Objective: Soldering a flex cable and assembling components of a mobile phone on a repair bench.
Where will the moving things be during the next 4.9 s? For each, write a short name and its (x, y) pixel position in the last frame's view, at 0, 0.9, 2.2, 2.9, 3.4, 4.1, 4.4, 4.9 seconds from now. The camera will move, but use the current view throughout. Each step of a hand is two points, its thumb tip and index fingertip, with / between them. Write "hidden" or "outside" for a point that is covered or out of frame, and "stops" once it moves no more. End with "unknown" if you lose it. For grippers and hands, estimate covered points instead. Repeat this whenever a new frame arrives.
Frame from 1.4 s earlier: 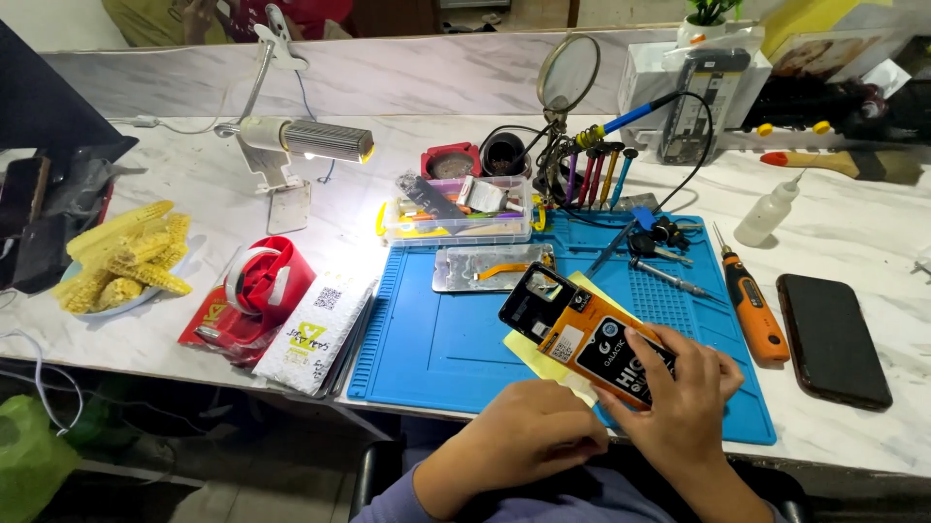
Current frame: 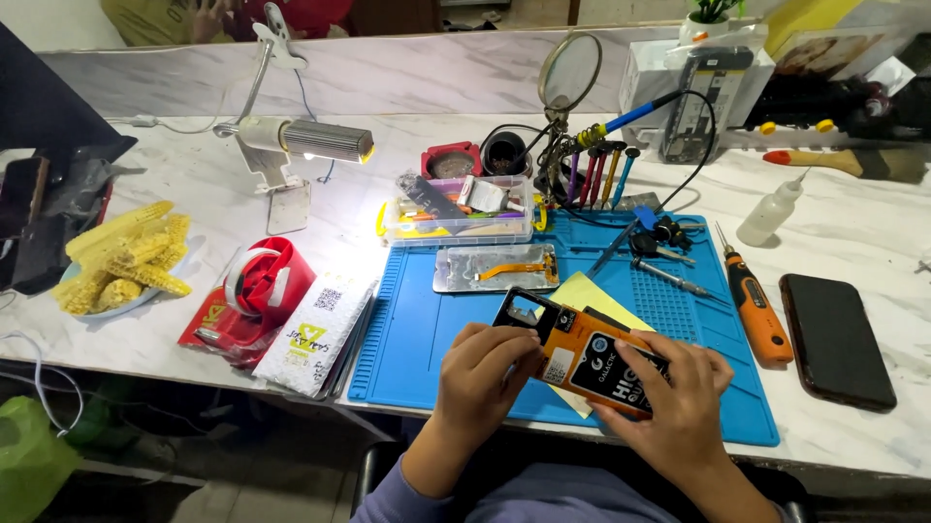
orange and black screen box: (585, 356) (573, 370) (571, 374) (570, 380) stops
left hand: (540, 350)/(532, 347) (493, 330)/(491, 316) (498, 332)/(480, 317) (496, 333)/(477, 317) (498, 340)/(483, 321) (499, 337)/(483, 321) (493, 338)/(482, 318) (497, 336)/(474, 315)
right hand: (595, 399)/(622, 345) (589, 407)/(609, 364) (591, 407)/(608, 379) (590, 412)/(607, 389) (593, 422)/(606, 400) (594, 426)/(608, 403) (596, 429)/(608, 407) (598, 420)/(614, 394)

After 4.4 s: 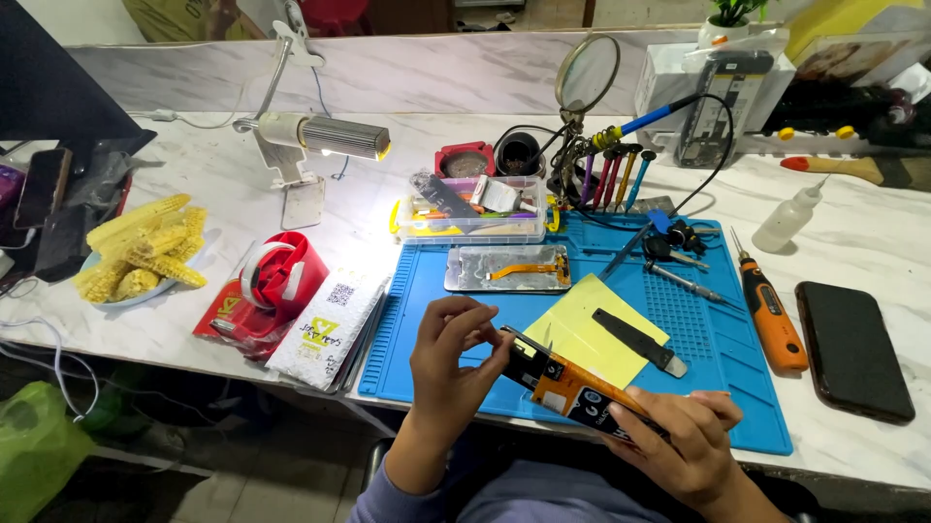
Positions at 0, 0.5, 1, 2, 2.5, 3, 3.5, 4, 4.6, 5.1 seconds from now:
left hand: (506, 336)/(496, 315) (510, 334)/(488, 313) (511, 337)/(485, 313) (529, 349)/(519, 338) (518, 335)/(491, 322) (510, 330)/(501, 318) (521, 337)/(483, 310) (521, 340)/(480, 309) (519, 341)/(480, 300) (498, 327)/(530, 298)

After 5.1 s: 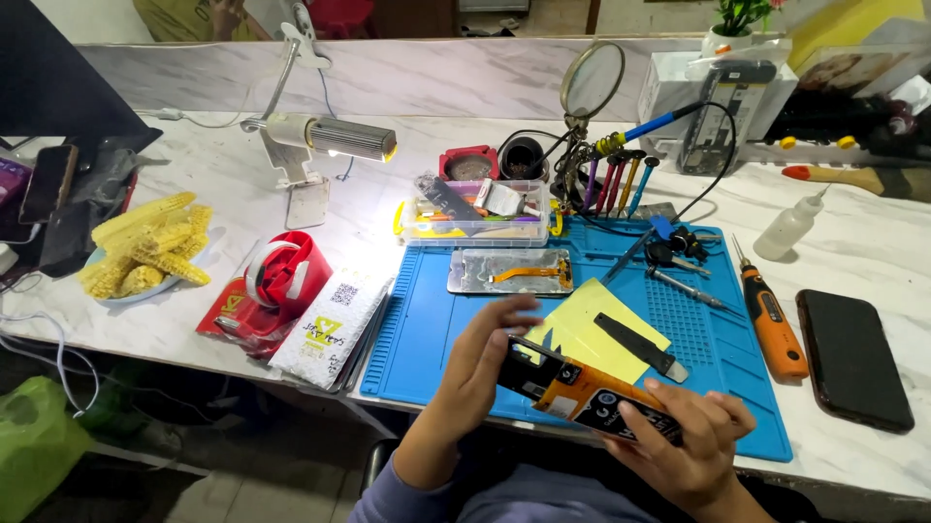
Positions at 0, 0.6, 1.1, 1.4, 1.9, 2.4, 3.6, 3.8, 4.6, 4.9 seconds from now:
orange and black screen box: (594, 397) (595, 377) (539, 379) (551, 381) (567, 373) (389, 307) (221, 308) stops
left hand: (501, 330)/(533, 302) (547, 376)/(555, 335) (510, 390)/(490, 336) (502, 412)/(504, 385) (529, 401)/(532, 348) (325, 357)/(283, 323) (170, 351)/(103, 351) (161, 351)/(111, 333) (525, 335)/(519, 294) (526, 326)/(522, 289)
right hand: (601, 434)/(626, 406) (577, 397)/(571, 375) (539, 421)/(571, 371) (549, 417)/(580, 350) (567, 424)/(588, 337) (571, 406)/(608, 335) (576, 400)/(588, 351) (578, 397)/(582, 349) (572, 309)/(564, 267) (558, 306)/(556, 251)

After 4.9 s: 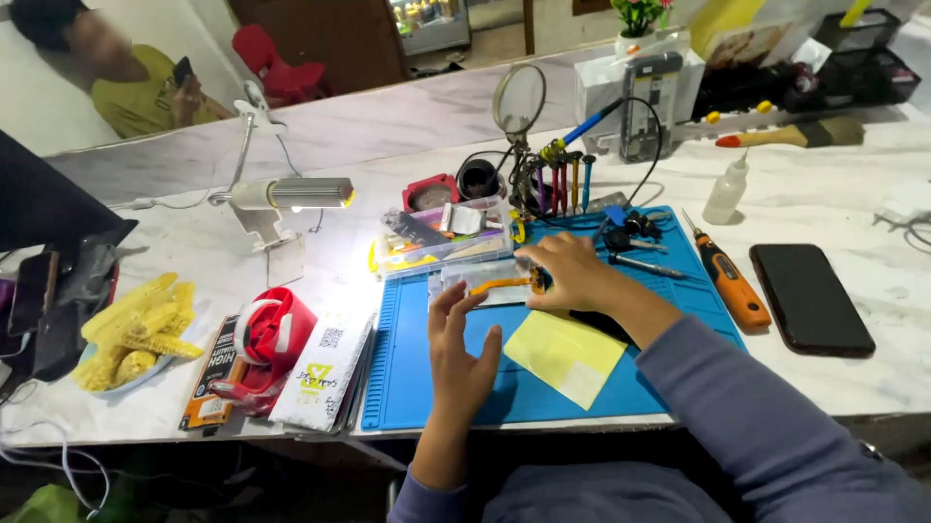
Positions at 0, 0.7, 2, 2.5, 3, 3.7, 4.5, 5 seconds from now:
phone screen with long orange flex cable: (490, 282) (441, 292) (445, 282) (461, 286) (445, 285) (513, 333) (517, 351) (511, 350)
left hand: (497, 328)/(485, 294) (446, 338)/(429, 297) (459, 319)/(434, 283) (471, 323)/(453, 285) (465, 321)/(445, 287) (392, 331)/(338, 298) (201, 454)/(99, 499) (148, 498)/outside
right hand: (530, 305)/(519, 254) (495, 343)/(497, 269) (509, 303)/(507, 298) (517, 286)/(506, 273) (504, 316)/(491, 283) (503, 307)/(505, 263) (522, 316)/(518, 291) (524, 321)/(511, 291)

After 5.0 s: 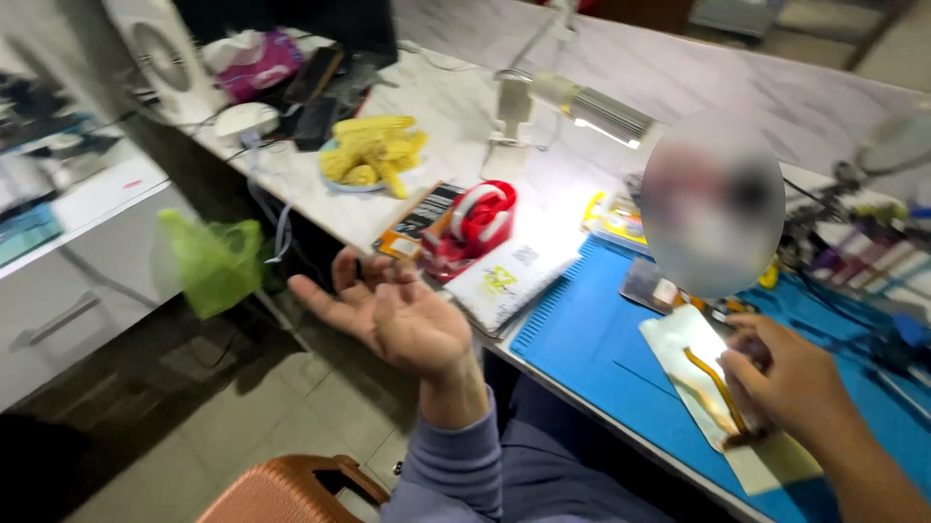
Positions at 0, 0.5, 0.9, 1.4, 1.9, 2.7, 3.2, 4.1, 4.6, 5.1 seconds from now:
phone screen with long orange flex cable: (704, 378) (712, 379) (710, 381) (790, 309) (807, 309) (747, 321) (743, 311) (706, 326) (699, 348) (714, 371)
left hand: (389, 289)/(298, 285) (387, 286)/(299, 277) (506, 270)/(473, 221) (721, 411)/(753, 382) (718, 406)/(752, 393) (703, 358)/(761, 355) (691, 345)/(726, 307) (669, 313)/(675, 301) (661, 309)/(666, 317) (697, 360)/(703, 362)
right hand: (727, 360)/(728, 322) (730, 351)/(732, 324) (720, 357)/(703, 347) (820, 324)/(817, 320) (845, 316)/(838, 309) (777, 325)/(777, 312) (763, 322)/(762, 324) (742, 345)/(745, 342) (736, 348)/(736, 344) (738, 351)/(730, 338)

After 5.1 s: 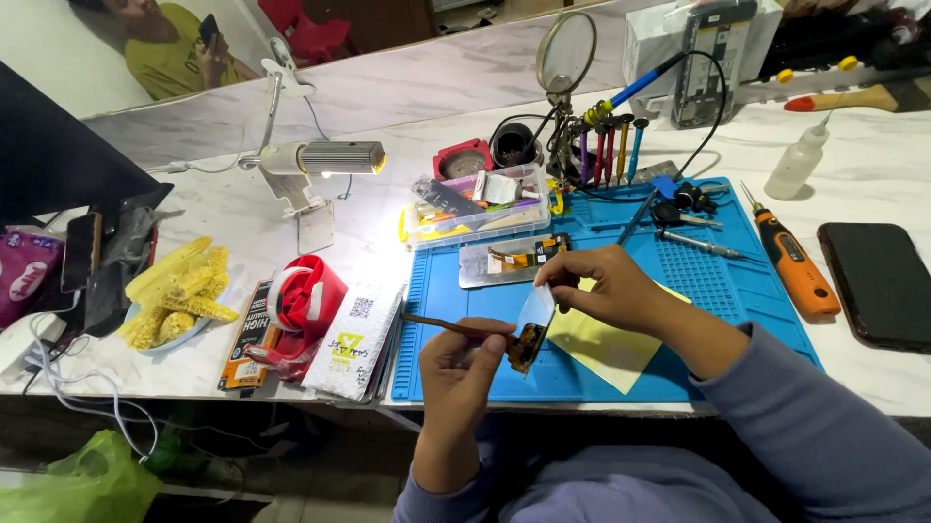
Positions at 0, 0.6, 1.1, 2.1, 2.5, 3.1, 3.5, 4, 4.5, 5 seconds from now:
phone screen with long orange flex cable: (532, 325) (525, 309) (541, 337) (565, 321) (547, 327) stops
blue soldering iron with black collar: hidden hidden hidden hidden hidden (19, 477) outside (504, 436) (526, 459) (530, 440)
left hand: (499, 335)/(510, 330) (537, 316)/(554, 310) (535, 341)/(536, 339) (570, 349)/(553, 314) (488, 308)/(432, 267) (140, 520)/(97, 502) outside/(118, 516) (532, 474)/(526, 436) (545, 503)/(551, 465) (564, 468)/(555, 437)
right hand: (550, 292)/(537, 286) (575, 275)/(538, 262) (826, 266)/(884, 222) (645, 397)/(639, 368) (629, 403)/(614, 367) (641, 397)/(616, 355) (644, 399)/(620, 358) (699, 392)/(694, 298) (691, 334)/(561, 261) (665, 344)/(659, 261)

